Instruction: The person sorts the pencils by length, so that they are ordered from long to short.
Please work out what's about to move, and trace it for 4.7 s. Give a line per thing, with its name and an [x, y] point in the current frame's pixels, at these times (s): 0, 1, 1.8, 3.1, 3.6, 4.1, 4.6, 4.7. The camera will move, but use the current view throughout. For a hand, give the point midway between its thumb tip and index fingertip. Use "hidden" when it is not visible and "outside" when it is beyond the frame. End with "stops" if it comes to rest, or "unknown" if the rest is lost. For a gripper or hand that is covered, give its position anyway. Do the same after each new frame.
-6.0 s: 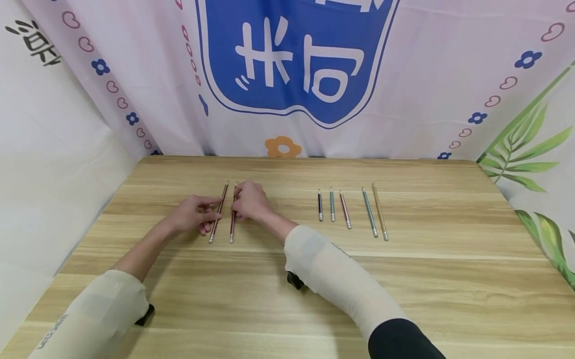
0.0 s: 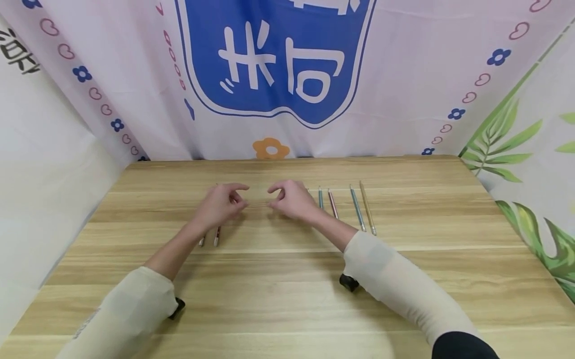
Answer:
left hand: [241, 196] [267, 195] [291, 197] [330, 199] [340, 199] [345, 201] [352, 200] [353, 200]
right hand: [261, 199] [286, 194] [309, 194] [344, 191] [353, 192] [361, 192] stops

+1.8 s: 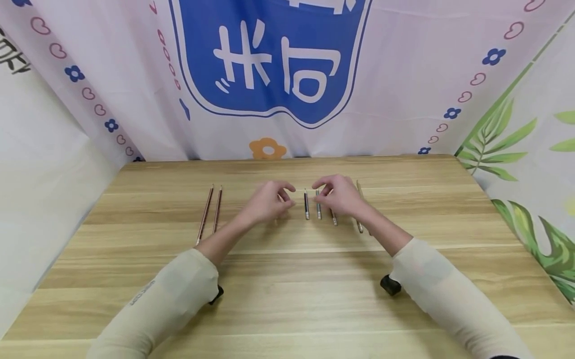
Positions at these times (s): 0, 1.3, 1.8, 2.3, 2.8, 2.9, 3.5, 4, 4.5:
left hand: [287, 198] [327, 199] [337, 199] [342, 201] [349, 200] [350, 200] [359, 201] [361, 207] [361, 208]
right hand: [306, 194] [341, 191] [350, 192] [358, 192] [361, 190] [362, 190] [370, 189] [373, 189] [375, 190]

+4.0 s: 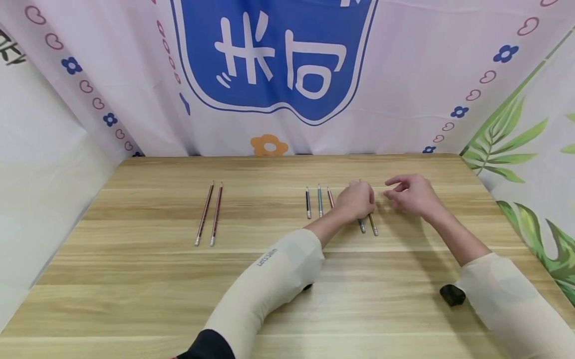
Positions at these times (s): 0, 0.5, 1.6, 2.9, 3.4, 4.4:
yellow pencil: [369, 208] [369, 208] [370, 208] [371, 201] [372, 198] [374, 196]
left hand: [364, 207] [364, 208] [367, 206] [366, 201] [367, 197] [369, 195]
right hand: [377, 189] [378, 190] [378, 193] [370, 200] stops

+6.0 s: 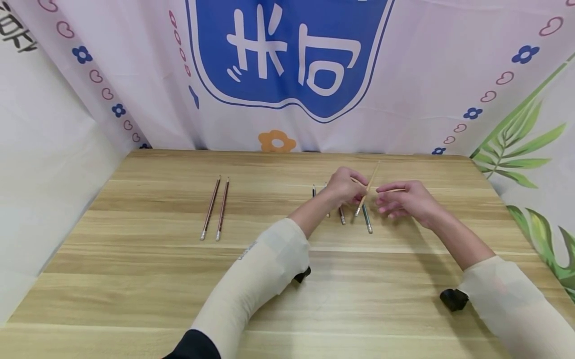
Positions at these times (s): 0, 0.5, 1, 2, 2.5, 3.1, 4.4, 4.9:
yellow pencil: [367, 188] [361, 187] [356, 187] [332, 186] [317, 184] [302, 182] [277, 186] [272, 190]
left hand: [359, 191] [352, 189] [348, 190] [324, 187] [310, 185] [294, 184] [270, 187] [265, 189]
right hand: [370, 194] [366, 193] [361, 193] [358, 193] [356, 195] [352, 200] stops

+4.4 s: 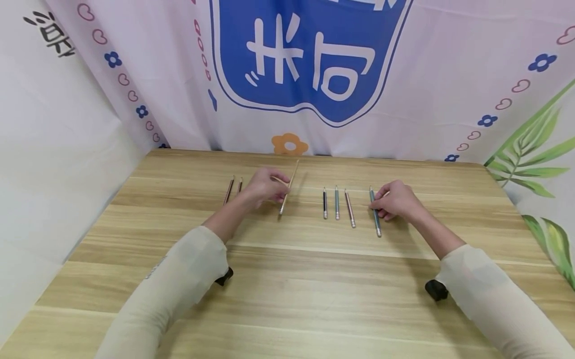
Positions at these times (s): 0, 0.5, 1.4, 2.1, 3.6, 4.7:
yellow pencil: [289, 187] [284, 191] [274, 193] [272, 197] [260, 202] [252, 204]
long blue pencil: [375, 211] [376, 213] [373, 207] [362, 201] [325, 203] [307, 205]
left hand: [282, 188] [277, 190] [266, 191] [265, 192] [253, 198] [246, 199]
right hand: [365, 205] [366, 205] [361, 198] [351, 194] [316, 195] [297, 197]

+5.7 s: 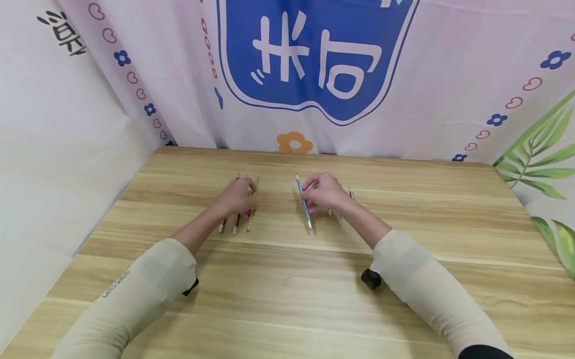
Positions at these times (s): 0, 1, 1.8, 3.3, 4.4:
long blue pencil: [304, 201] [291, 203] [287, 203] [280, 205] [275, 204]
right hand: [293, 194] [280, 196] [276, 197] [270, 199] [266, 198]

